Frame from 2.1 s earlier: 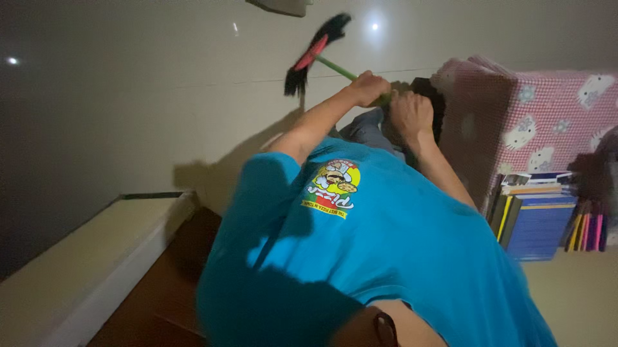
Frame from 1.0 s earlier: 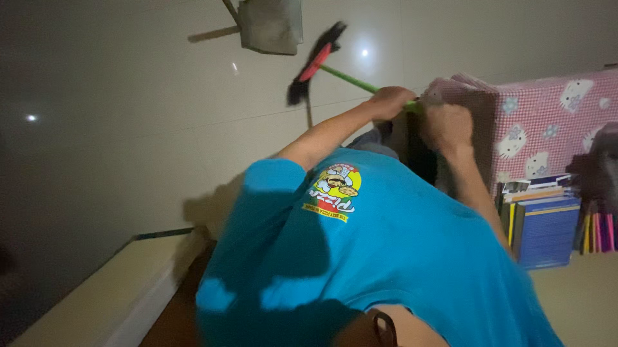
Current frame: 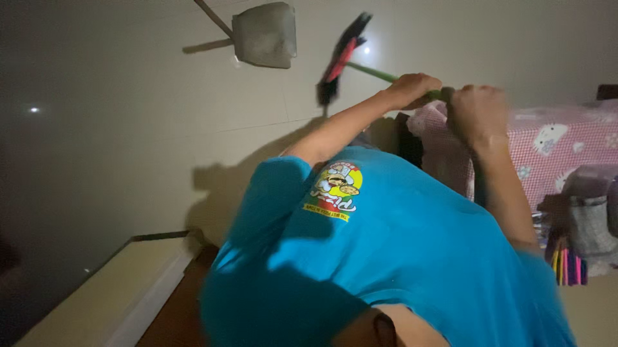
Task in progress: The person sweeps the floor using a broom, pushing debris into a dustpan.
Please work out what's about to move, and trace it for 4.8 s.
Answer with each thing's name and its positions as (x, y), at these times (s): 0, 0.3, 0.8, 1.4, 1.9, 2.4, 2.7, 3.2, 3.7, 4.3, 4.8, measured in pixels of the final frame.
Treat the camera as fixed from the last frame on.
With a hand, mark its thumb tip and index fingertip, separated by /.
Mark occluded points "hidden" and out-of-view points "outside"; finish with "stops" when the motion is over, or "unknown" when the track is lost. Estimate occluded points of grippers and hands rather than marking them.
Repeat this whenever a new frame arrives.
broom with green handle and black bristles: (377, 74) (351, 70) (337, 76) (305, 82) (299, 79) (340, 80) (316, 70) (332, 76) (335, 81) stops
left hand: (429, 96)/(425, 97) (396, 84)/(389, 89) (397, 91)/(394, 89) (353, 101)/(350, 99) (347, 95)/(343, 95) (394, 96)/(384, 96) (373, 74)/(360, 80) (380, 86)/(373, 88) (395, 96)/(386, 96) (385, 102)/(384, 96) (382, 95)/(376, 95)
right hand: (454, 104)/(446, 98) (403, 88)/(403, 93) (411, 95)/(404, 90) (367, 104)/(359, 98) (358, 100)/(350, 93) (401, 102)/(392, 98) (378, 78)/(377, 80) (381, 91)/(383, 95) (398, 109)/(388, 99) (400, 106)/(395, 98) (386, 99)/(385, 99)

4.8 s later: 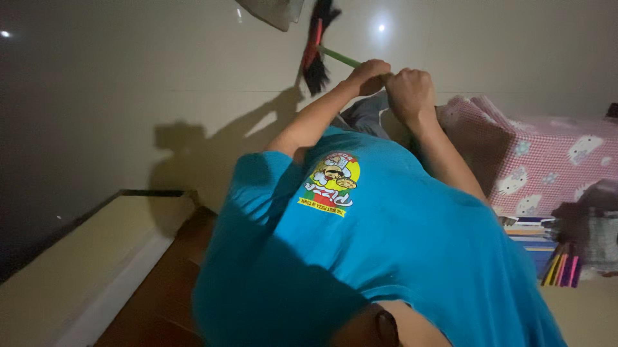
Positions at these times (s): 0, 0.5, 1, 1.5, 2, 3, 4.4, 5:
broom with green handle and black bristles: (343, 59) (365, 30) outside (349, 3) (344, 40) (333, 54) (352, 66) (370, 52)
left hand: (391, 78)/(385, 78) (425, 42)/(413, 54) outside (387, 23)/(384, 9) (389, 51)/(386, 51) (391, 87)/(387, 83) (392, 96)/(398, 92) (400, 90)/(399, 87)
right hand: (397, 84)/(396, 84) (435, 52)/(436, 57) (363, 10)/outside (368, 26)/(370, 29) (393, 50)/(395, 52) (409, 88)/(415, 80) (424, 103)/(423, 94) (410, 98)/(411, 87)

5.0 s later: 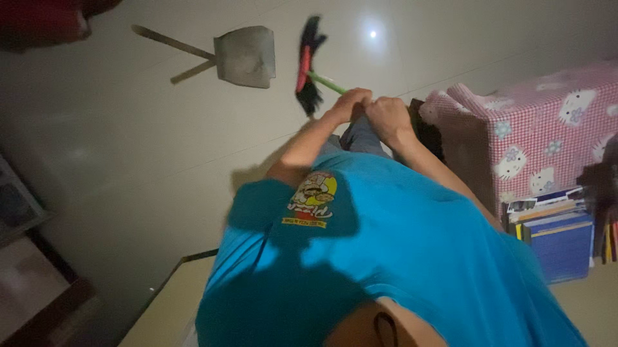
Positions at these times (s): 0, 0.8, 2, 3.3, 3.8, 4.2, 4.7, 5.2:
broom with green handle and black bristles: (329, 84) (339, 84) (316, 62) (314, 57) (339, 59) (315, 51) (354, 9) outside
left hand: (370, 106)/(369, 104) (380, 110)/(386, 103) (372, 75)/(370, 73) (366, 66)/(367, 63) (395, 64)/(387, 64) (380, 48)/(379, 43) outside outside
right hand: (376, 111)/(375, 101) (391, 107)/(392, 101) (391, 82)/(380, 70) (387, 80)/(383, 74) (406, 75)/(400, 71) (404, 57)/(398, 53) (411, 5)/(412, 4) outside

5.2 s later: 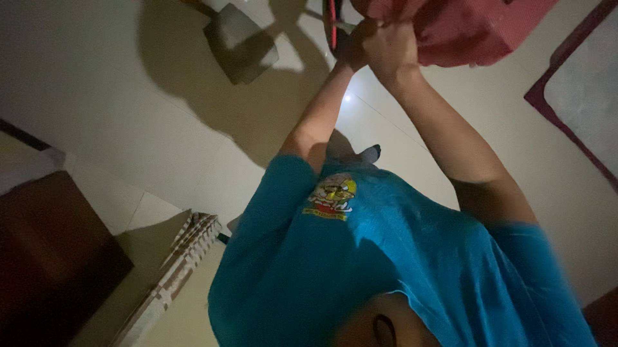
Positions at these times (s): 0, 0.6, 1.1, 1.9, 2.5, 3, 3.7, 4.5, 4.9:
broom with green handle and black bristles: (346, 27) (330, 60) (319, 62) (301, 99) (260, 80) (263, 86) (271, 92) (284, 94) (295, 109)
left hand: (387, 37)/(388, 27) (366, 80)/(362, 76) (346, 94)/(339, 93) (349, 120)/(349, 122) (318, 107)/(317, 105) (315, 122)/(311, 118) (323, 127)/(318, 124) (315, 131)/(315, 132) (329, 147)/(335, 147)
right hand: (379, 43)/(379, 40) (346, 104)/(341, 90) (326, 108)/(325, 94) (346, 131)/(343, 128) (317, 111)/(322, 107) (316, 125)/(319, 120) (320, 133)/(326, 128) (321, 136)/(323, 128) (346, 162)/(346, 150)

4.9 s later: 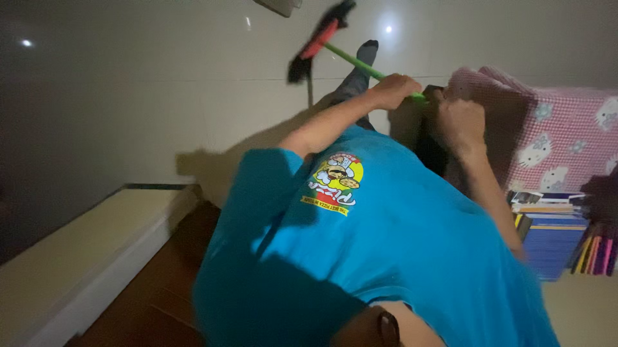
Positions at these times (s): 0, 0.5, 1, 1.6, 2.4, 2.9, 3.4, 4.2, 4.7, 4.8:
broom with green handle and black bristles: (359, 65) (344, 53) (343, 51) (343, 53) (297, 70) (351, 49) (332, 47) (328, 50) (343, 51) (337, 54)
left hand: (405, 96)/(412, 94) (390, 93)/(393, 88) (378, 90)/(382, 84) (380, 86)/(383, 83) (354, 80)/(350, 78) (412, 69)/(407, 69) (379, 77)/(379, 75) (389, 78)/(389, 75) (387, 79)/(385, 79) (385, 82)/(385, 80)
right hand: (435, 108)/(432, 93) (417, 99)/(418, 93) (402, 100)/(398, 92) (396, 93)/(395, 84) (370, 93)/(371, 91) (427, 89)/(427, 88) (394, 89)/(393, 82) (418, 86)/(425, 84) (401, 89)/(398, 84) (400, 88)/(402, 87)

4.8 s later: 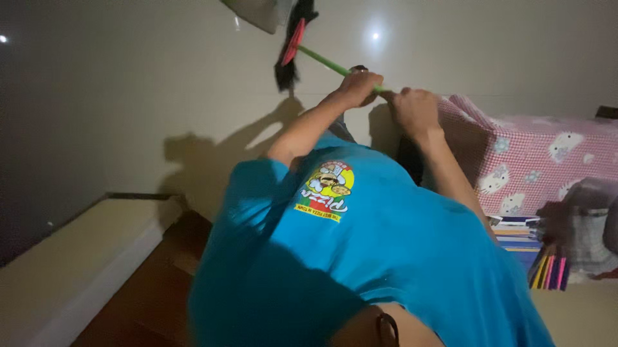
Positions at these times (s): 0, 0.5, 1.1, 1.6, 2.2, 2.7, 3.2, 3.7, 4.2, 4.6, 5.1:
broom with green handle and black bristles: (328, 64) (337, 60) (347, 75) (339, 57) (336, 45) (337, 47) (338, 52) (335, 69) (329, 46) (343, 62) (337, 55)
left hand: (375, 90)/(375, 88) (376, 92)/(375, 89) (388, 104)/(390, 106) (387, 95)/(390, 93) (378, 81)/(382, 78) (367, 82)/(365, 80) (370, 81)/(368, 78) (372, 93)/(369, 95) (361, 86)/(360, 85) (369, 96)/(369, 96) (375, 88)/(373, 89)
right hand: (390, 96)/(392, 95) (392, 96)/(386, 90) (409, 113)/(404, 104) (416, 113)/(418, 108) (387, 92)/(382, 82) (379, 91)/(378, 79) (372, 86)/(373, 90) (388, 99)/(392, 98) (379, 102)/(373, 90) (381, 111)/(381, 98) (391, 102)/(393, 94)

